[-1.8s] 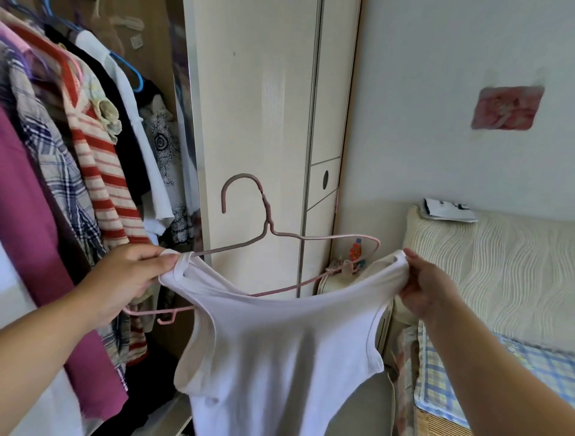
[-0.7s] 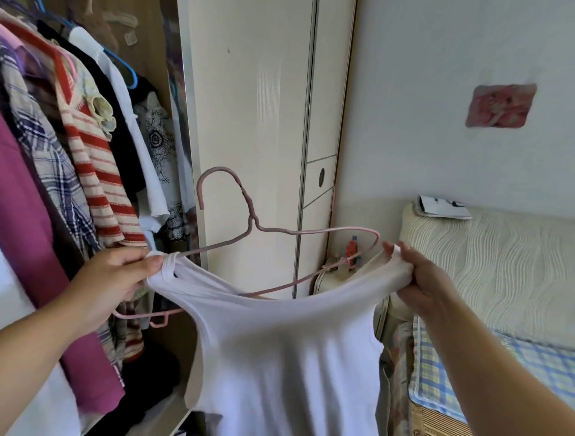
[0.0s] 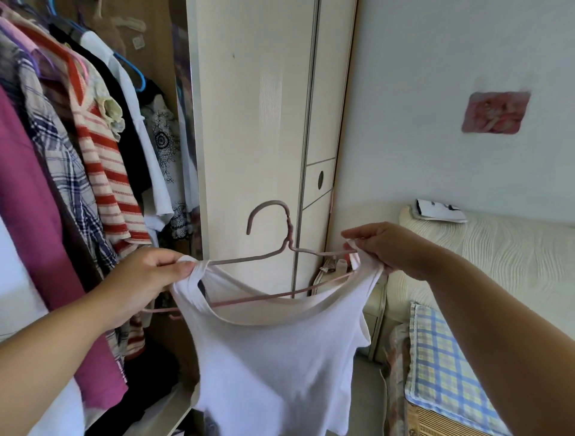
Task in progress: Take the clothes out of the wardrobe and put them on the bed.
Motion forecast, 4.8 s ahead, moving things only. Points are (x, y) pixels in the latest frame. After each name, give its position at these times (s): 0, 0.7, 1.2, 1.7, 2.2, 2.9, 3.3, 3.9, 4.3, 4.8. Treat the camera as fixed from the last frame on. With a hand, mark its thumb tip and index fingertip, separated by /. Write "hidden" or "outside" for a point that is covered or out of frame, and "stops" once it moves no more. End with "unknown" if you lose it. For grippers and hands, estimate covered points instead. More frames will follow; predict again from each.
white tank top on pink hanger: (277, 364) (265, 355) (243, 408) outside outside hidden hidden hidden hidden hidden
left hand: (193, 263)/(200, 271) (129, 252)/(148, 253) (143, 277)/(150, 286) (177, 284)/(182, 291) (238, 296)/(216, 322) outside unknown
right hand: (356, 240)/(338, 232) (403, 235)/(383, 226) (368, 246)/(346, 231) (397, 332)/(376, 322) (442, 391)/(444, 412) unknown

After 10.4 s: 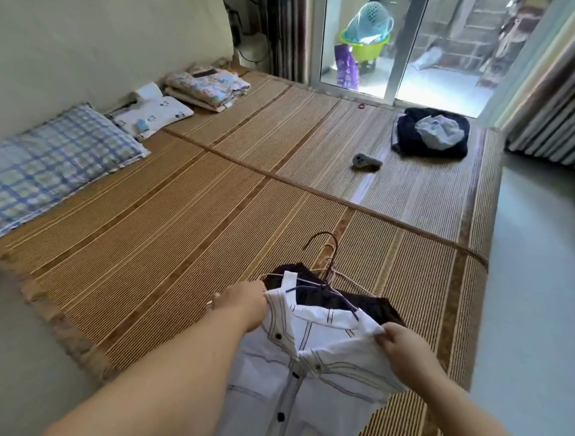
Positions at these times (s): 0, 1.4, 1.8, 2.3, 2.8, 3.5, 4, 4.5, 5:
white button shirt with dark stitching on hanger: (301, 382) hidden hidden hidden hidden hidden hidden hidden outside

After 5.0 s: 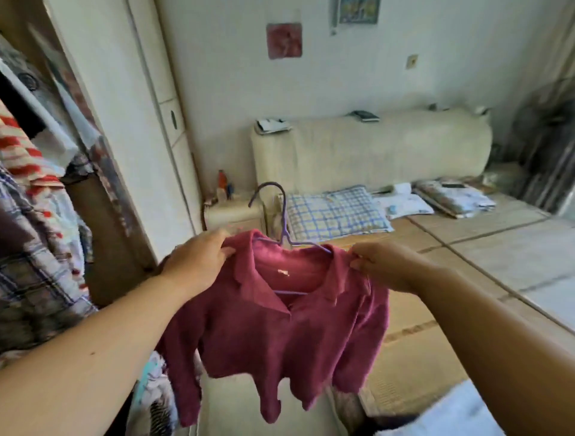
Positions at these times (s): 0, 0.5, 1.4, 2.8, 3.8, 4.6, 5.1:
magenta collared shirt on hanger: (283, 328) outside outside hidden hidden hidden hidden
dark brown side-striped shorts on hanger: outside outside outside outside outside outside (47, 183)
left hand: (234, 245)/(229, 243) (524, 323)/(512, 319) outside/(570, 390) (34, 140)/outside unknown
right hand: (351, 263)/(350, 264) outside outside (11, 136)/outside outside outside (62, 55)/(47, 57)

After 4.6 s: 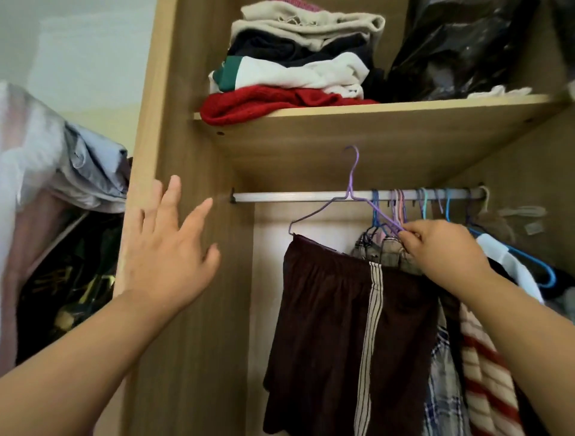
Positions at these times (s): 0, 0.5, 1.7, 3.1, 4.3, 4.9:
dark brown side-striped shorts on hanger: (355, 346) outside hidden hidden hidden hidden
plaid shirt on blue hanger: (442, 369) (442, 369) (442, 369) (442, 369) (442, 369) (389, 350)
bunch of hanging clothes with red-striped top: (490, 378) (490, 378) (490, 378) (490, 378) (490, 378) (466, 347)
left hand: (212, 248)/(202, 203) (332, 320)/(336, 295) unknown
right hand: (400, 229)/(396, 232) (512, 394)/(498, 380) unknown

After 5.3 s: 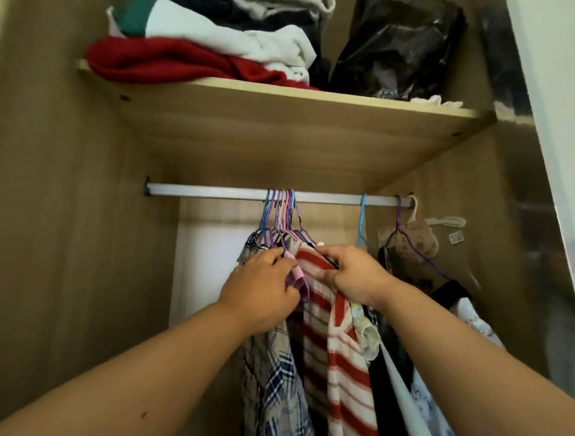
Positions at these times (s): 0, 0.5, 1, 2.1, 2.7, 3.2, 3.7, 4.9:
plaid shirt on blue hanger: (270, 369) (142, 394) (69, 427) (75, 402) hidden hidden hidden hidden
bunch of hanging clothes with red-striped top: (337, 351) (226, 360) (192, 435) (192, 435) (192, 435) hidden hidden hidden
left hand: (295, 283)/(297, 252) (207, 276)/(220, 248) (55, 257)/(97, 210) outside outside unknown
right hand: (309, 269)/(305, 255) (235, 266)/(233, 259) (173, 233)/(174, 213) (186, 230)/(194, 233) unknown

